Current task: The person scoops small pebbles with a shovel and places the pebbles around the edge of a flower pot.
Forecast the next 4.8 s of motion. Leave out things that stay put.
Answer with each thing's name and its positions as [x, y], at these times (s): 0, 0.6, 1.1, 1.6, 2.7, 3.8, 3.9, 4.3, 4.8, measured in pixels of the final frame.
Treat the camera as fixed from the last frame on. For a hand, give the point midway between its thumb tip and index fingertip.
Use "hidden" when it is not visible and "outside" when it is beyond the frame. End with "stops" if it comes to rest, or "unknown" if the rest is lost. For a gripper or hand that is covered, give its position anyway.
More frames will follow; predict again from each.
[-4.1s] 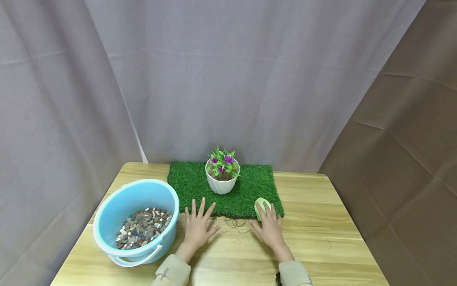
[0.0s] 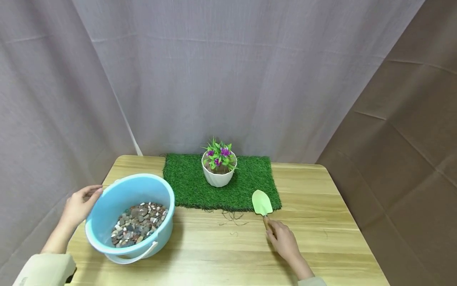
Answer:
light blue bucket of pebbles: [131, 218] [132, 217] [133, 218] [136, 218] [166, 221] [210, 225] [213, 226] [225, 227] [228, 227]
left hand: [109, 188] [111, 190] [111, 193] [115, 192] [147, 191] [189, 194] [192, 195] [201, 199] [203, 202]

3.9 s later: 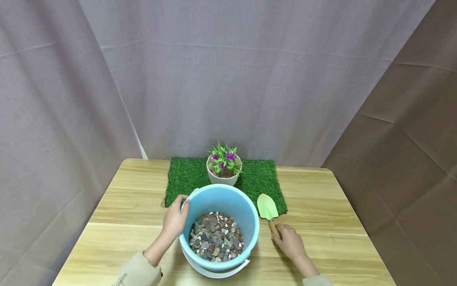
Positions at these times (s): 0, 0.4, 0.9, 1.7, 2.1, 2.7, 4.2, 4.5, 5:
light blue bucket of pebbles: [218, 230] [230, 231] stops
green trowel with wooden handle: [270, 217] [270, 217] [274, 213] [275, 213] [277, 204] [271, 195] [246, 231] [236, 235] [233, 232]
left hand: [197, 199] [206, 203] [209, 206] [207, 211] stops
right hand: [282, 228] [283, 224] [284, 224] [287, 222] [291, 214] [293, 203] [267, 225] [256, 231] [252, 228]

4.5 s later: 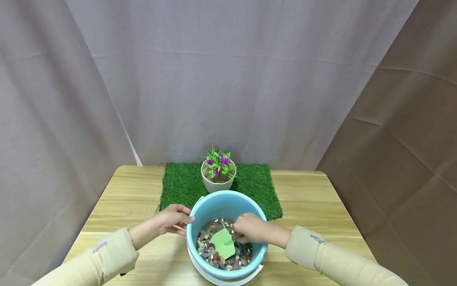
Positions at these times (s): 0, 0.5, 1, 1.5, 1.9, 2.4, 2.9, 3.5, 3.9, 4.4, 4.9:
green trowel with wooden handle: [230, 240] [228, 237] [227, 230] [229, 228] [234, 218] [242, 202] [252, 185] [263, 168] [264, 164] [253, 168] [247, 169]
scoop of dark gray pebbles: hidden hidden [202, 240] [204, 236] [207, 225] [217, 204] [229, 183] [243, 161] [244, 157] [236, 164] hidden
right hand: [250, 235] [247, 232] [246, 227] [248, 224] [253, 215] [262, 201] [272, 186] [280, 170] [279, 167] [269, 170] [265, 172]

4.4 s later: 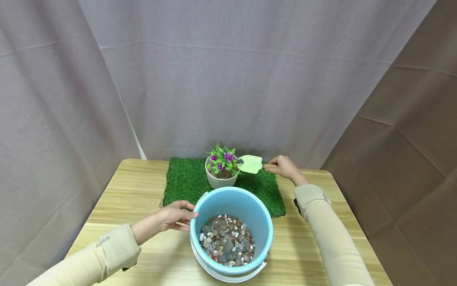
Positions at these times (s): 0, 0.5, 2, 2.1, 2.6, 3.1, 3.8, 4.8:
green trowel with wooden handle: [257, 165] [251, 166] [263, 160] [262, 162] [248, 181] [236, 209] [234, 226] [225, 230]
right hand: [273, 168] [269, 169] [283, 157] [282, 159] [269, 177] [256, 203] [250, 214] [239, 221]

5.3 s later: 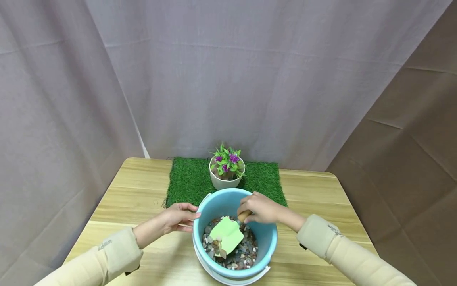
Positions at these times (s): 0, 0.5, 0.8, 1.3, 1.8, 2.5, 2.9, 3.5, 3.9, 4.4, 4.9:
green trowel with wooden handle: [232, 230] [238, 215] [242, 206] [247, 200] [253, 194] [270, 178] [276, 172] [269, 168] [260, 164] [262, 163] [266, 164]
scoop of brown pebbles: [217, 248] [221, 232] [225, 220] [229, 214] [233, 204] [248, 182] [256, 171] [250, 165] hidden hidden hidden
right hand: [248, 220] [255, 206] [261, 198] [267, 194] [273, 189] [288, 175] [293, 172] [285, 168] [277, 165] [280, 164] [284, 163]

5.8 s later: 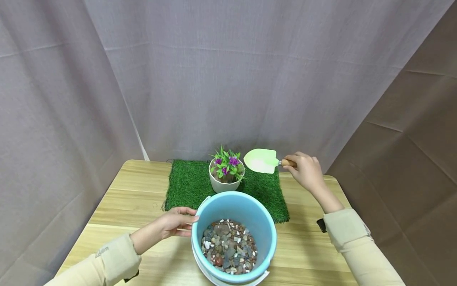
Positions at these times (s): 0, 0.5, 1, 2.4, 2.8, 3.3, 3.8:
green trowel with wooden handle: [271, 162] [258, 174] [243, 208] [229, 236] [229, 239] [230, 236] [229, 234]
right hand: [290, 163] [278, 174] [262, 204] [247, 229] [245, 232] [248, 230] [248, 226]

